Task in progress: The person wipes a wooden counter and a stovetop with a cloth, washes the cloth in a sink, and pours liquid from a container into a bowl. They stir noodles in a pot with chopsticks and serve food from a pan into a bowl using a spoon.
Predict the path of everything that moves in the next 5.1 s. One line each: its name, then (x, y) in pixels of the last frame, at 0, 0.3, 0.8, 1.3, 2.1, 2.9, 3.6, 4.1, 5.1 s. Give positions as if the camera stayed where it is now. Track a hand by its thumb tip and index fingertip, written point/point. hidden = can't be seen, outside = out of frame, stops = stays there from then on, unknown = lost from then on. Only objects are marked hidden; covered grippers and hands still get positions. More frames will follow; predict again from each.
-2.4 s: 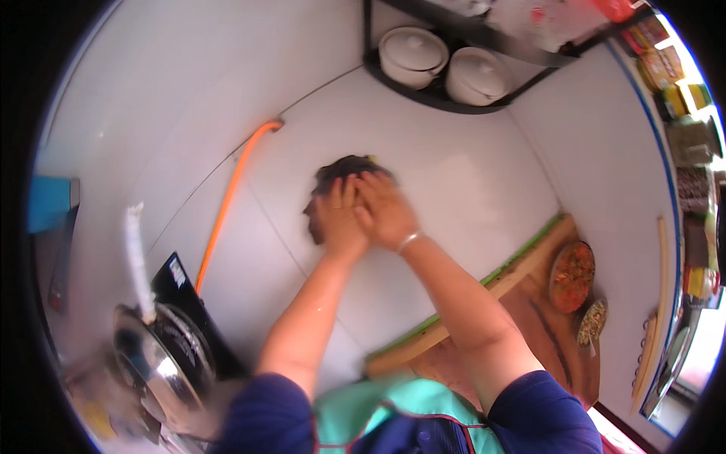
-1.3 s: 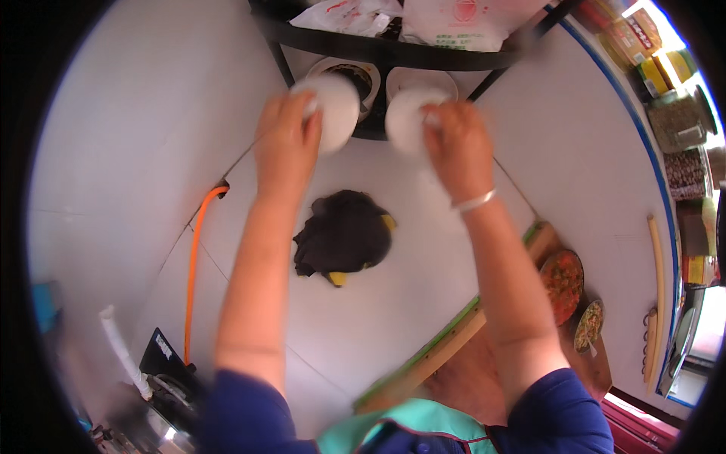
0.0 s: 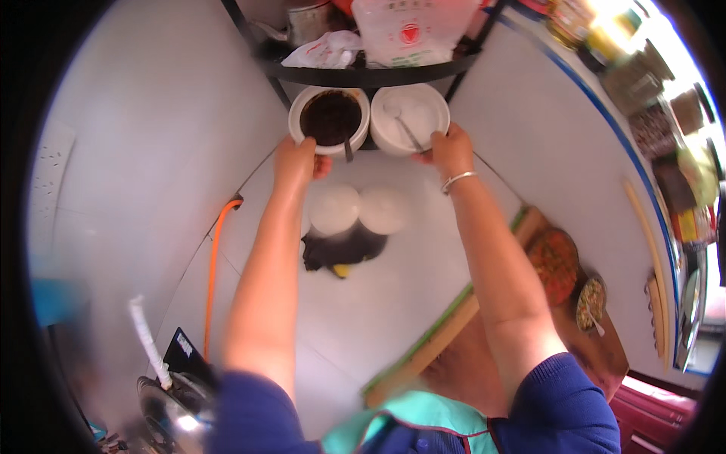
yellow and dark grey cloth: (344, 250) (344, 250) (344, 250) (343, 248) (352, 233) (603, 357) (540, 366) (538, 375) (524, 389)
white ceramic jar lid: (383, 209) (383, 209) (383, 209) (383, 209) (415, 200) (421, 198) stops
white jar of dark sauce with spoon: (329, 118) (400, 269) (515, 388) (512, 401) (512, 401) (512, 401) (502, 384) (502, 385) (519, 387)
white jar of salt with spoon: (410, 118) (490, 286) (535, 400) (548, 427) stops
left hand: (311, 140)/(318, 143) (373, 300)/(382, 292) (495, 394)/(497, 381) (364, 234)/(354, 213) (332, 209)/(324, 195) (510, 384)/(510, 373) (494, 362)/(487, 355) (493, 360)/(487, 353) (501, 365)/(496, 354)
right hand: (437, 137)/(431, 129) (513, 312)/(512, 289) (536, 418)/(542, 405) (543, 393)/(544, 384) (418, 196)/(419, 188) (598, 356)/(599, 340) (518, 354)/(516, 343) (519, 360)/(517, 354) (502, 412)/(505, 406)

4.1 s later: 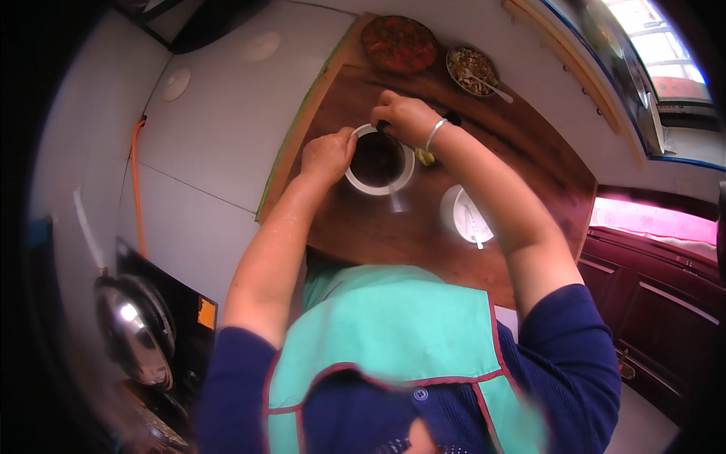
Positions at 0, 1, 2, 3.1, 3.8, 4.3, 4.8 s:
yellow and dark grey cloth: (417, 138) (436, 185) (458, 209) (241, 34) (249, 21) (235, 23) (214, 36)
white jar of dark sauce with spoon: (378, 160) (405, 162) (482, 144) stops
left hand: (354, 136)/(351, 136) (375, 146)/(371, 142) (435, 163)/(438, 171) (219, 40)/(215, 38) stops
right hand: (387, 130)/(376, 120) (421, 220)/(425, 215) (474, 206)/(476, 194) (235, 19)/(229, 10) outside (230, 11)/(231, 7) (203, 39)/(201, 44)

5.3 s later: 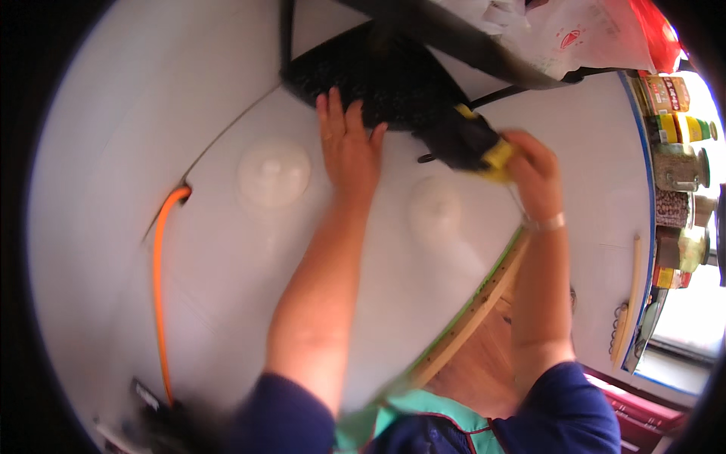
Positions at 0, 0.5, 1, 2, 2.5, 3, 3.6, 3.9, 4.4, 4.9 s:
yellow and dark grey cloth: (467, 145) (399, 272) (325, 283) (435, 179) (334, 305) (398, 327) (355, 267) (345, 384) outside outside
white ceramic jar lid: (273, 171) (282, 165) (293, 169) stops
white ceramic jar lid: (436, 210) (436, 210) (436, 210) (353, 187) (403, 280) (419, 295) (370, 177) stops
left hand: (379, 124)/(358, 101) (287, 168)/(283, 145) (295, 165)/(294, 151) (346, 183)/(348, 173) (352, 285)/(360, 245) (404, 278)/(396, 278) (374, 165)/(361, 154) (376, 310)/(367, 294) outside/(399, 452) outside
right hand: (509, 157)/(494, 137) (393, 274)/(396, 243) (305, 279)/(285, 265) (423, 188)/(442, 166) (358, 344)/(343, 322) (407, 279)/(383, 284) (360, 300)/(349, 272) (342, 405)/(320, 399) outside/(403, 453) outside

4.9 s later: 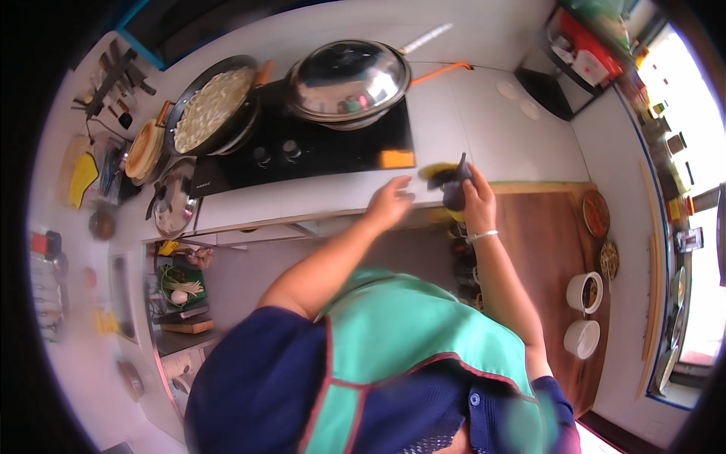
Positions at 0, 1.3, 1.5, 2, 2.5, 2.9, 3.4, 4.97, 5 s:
yellow and dark grey cloth: (449, 185) (228, 168) (215, 183) (339, 155) (293, 134) (290, 161) (254, 211) stops
pair of dark chopsticks: hidden hidden hidden (189, 216) (189, 216) (189, 216) (200, 201) (180, 118) (185, 110)
left hand: (412, 196)/(411, 182) (202, 197)/(202, 185) (201, 200)/(202, 185) (316, 182)/(327, 162) (250, 197)/(259, 185) (229, 219)/(230, 212) (209, 232)/(208, 228) (139, 164)/(143, 165) (139, 165)/(144, 165)
right hand: (465, 181)/(466, 166) (208, 187)/(213, 172) (209, 203)/(206, 195) (337, 169)/(336, 162) (277, 117)/(283, 125) (278, 185)/(282, 171) (249, 211)/(253, 200) (198, 111)/(204, 109) (201, 104)/(207, 102)

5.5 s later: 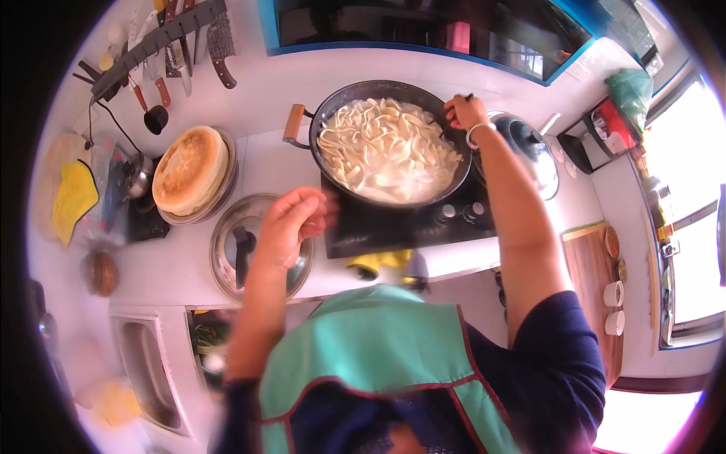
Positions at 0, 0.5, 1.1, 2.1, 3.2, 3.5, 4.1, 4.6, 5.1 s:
yellow and dark grey cloth: (388, 267) (388, 267) (388, 267) (388, 267) (388, 267) (388, 267) (393, 268) (388, 272) (428, 147)
steel wok lid with black handle: (261, 247) (261, 247) (261, 247) (257, 262) (399, 142) (397, 143) (384, 143) stops
pair of dark chopsticks: (454, 111) (384, 118) (457, 132) (238, 206) (566, 131) (555, 133) (261, 249) (264, 243) hidden
left hand: (309, 198)/(318, 200) (288, 208)/(297, 209) (312, 211)/(319, 211) (244, 262)/(244, 250) (405, 95)/(416, 90) (402, 95)/(409, 92) (257, 267)/(255, 266) (258, 220)/(255, 206) (404, 112)/(410, 94)
right hand: (452, 95)/(444, 105) (395, 85)/(386, 103) (472, 104)/(462, 109) (259, 216)/(253, 210) (579, 151)/(567, 135) (565, 151)/(554, 135) (374, 288)/(368, 273) (405, 270)/(406, 267) (433, 174)/(445, 146)

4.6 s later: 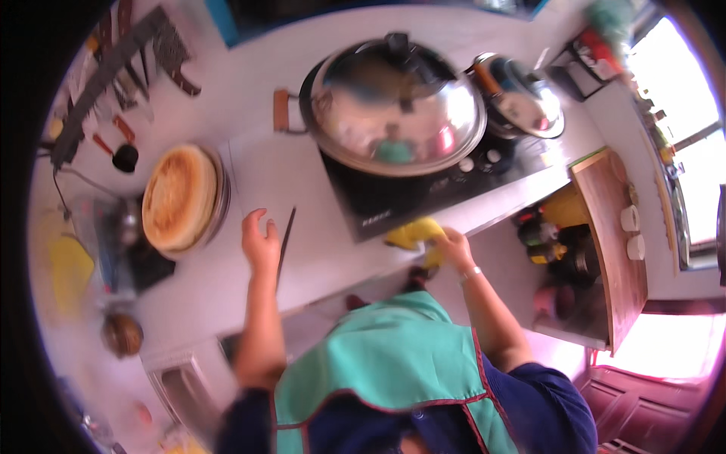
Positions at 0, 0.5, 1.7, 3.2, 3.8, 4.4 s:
yellow and dark grey cloth: (417, 238) (437, 106) (426, 60) (358, 255) (314, 164) (222, 340)
pair of dark chopsticks: (285, 244) hidden hidden (291, 238) (263, 247) (212, 351)
left hand: (271, 221)/(264, 207) (417, 68)/(420, 48) (406, 68)/(419, 50) (291, 266)/(275, 256) (254, 278)/(250, 275) (224, 368)/(221, 367)
right hand: (438, 234)/(437, 230) (466, 132)/(472, 100) (447, 62)/(438, 56) (359, 268)/(354, 253) (273, 189)/(274, 170) (205, 346)/(191, 342)

